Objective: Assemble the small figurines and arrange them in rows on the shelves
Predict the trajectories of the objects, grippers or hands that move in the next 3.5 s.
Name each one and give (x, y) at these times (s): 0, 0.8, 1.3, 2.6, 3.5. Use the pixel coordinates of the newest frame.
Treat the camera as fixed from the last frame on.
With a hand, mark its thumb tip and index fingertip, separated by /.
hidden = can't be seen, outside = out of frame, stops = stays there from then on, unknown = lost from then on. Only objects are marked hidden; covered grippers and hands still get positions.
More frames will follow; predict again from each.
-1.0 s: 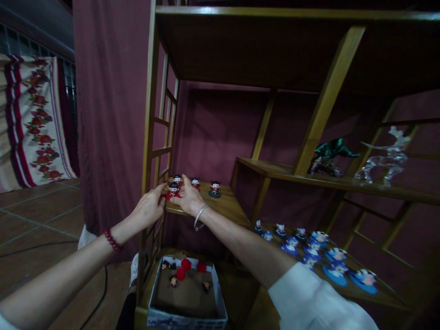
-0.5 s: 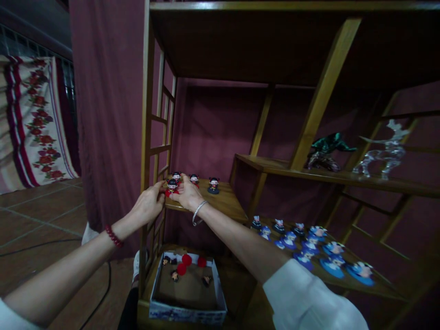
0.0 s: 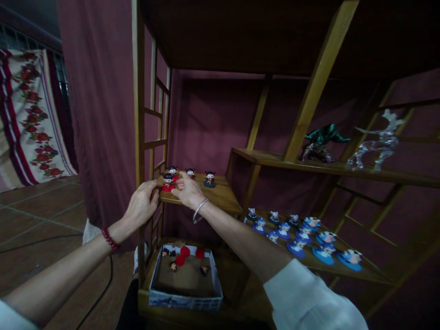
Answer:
left hand: (158, 190)/(164, 186) (163, 190)/(168, 189) (161, 200)/(169, 191) (189, 290)/(189, 298) (186, 265)/(187, 258)
right hand: (171, 191)/(175, 174) (174, 191)/(174, 175) (175, 189)/(176, 176) (200, 277)/(195, 272) (204, 268)/(199, 261)

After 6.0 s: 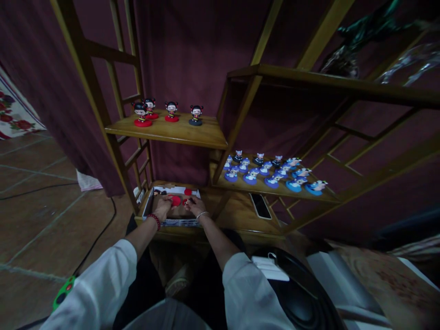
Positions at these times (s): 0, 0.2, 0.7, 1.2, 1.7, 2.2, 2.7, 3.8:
right hand: (186, 200)/(187, 200) (187, 200)/(188, 200) (182, 202)/(185, 202) (180, 205)/(184, 202) stops

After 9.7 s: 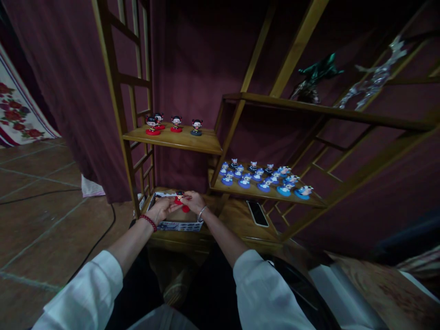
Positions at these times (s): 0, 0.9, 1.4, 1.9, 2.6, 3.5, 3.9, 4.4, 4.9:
small doll figurine with hair buns: (179, 195) (182, 196) (182, 191) (180, 187) (174, 168) (175, 128) (175, 127) stops
round red base: (177, 202) (180, 202) (181, 197) (180, 193) (174, 175) (175, 137) (176, 134) (175, 132) (174, 131)
right hand: (181, 200)/(181, 198) (180, 200)/(180, 199) (178, 200)/(180, 193) (175, 196)/(180, 187) (170, 179)/(175, 170) (170, 142)/(177, 136) (174, 139)/(179, 132) (172, 136)/(178, 133) (170, 137)/(177, 132)

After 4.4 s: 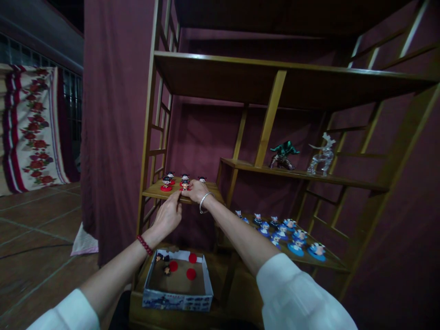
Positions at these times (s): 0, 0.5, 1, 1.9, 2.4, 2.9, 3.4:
left hand: (178, 205)/(181, 191) (177, 204)/(180, 190) (179, 195)/(178, 186) (180, 196)/(180, 189) (181, 204)/(182, 193) (185, 217)/(188, 201) (190, 231)/(193, 216)
right hand: (182, 193)/(187, 190) (180, 194)/(185, 189) (182, 192)/(185, 191) (183, 191)/(184, 188) (188, 193)/(188, 187) (192, 201)/(188, 198) (193, 218)/(184, 214)

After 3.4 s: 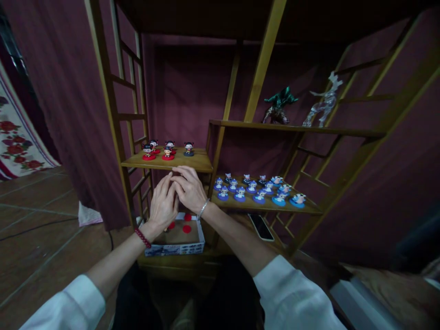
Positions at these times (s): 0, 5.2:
round red base: (186, 229) (174, 223)
left hand: (176, 196)/(179, 182) (177, 226)/(176, 222)
right hand: (177, 183)/(169, 180) (184, 224)/(186, 220)

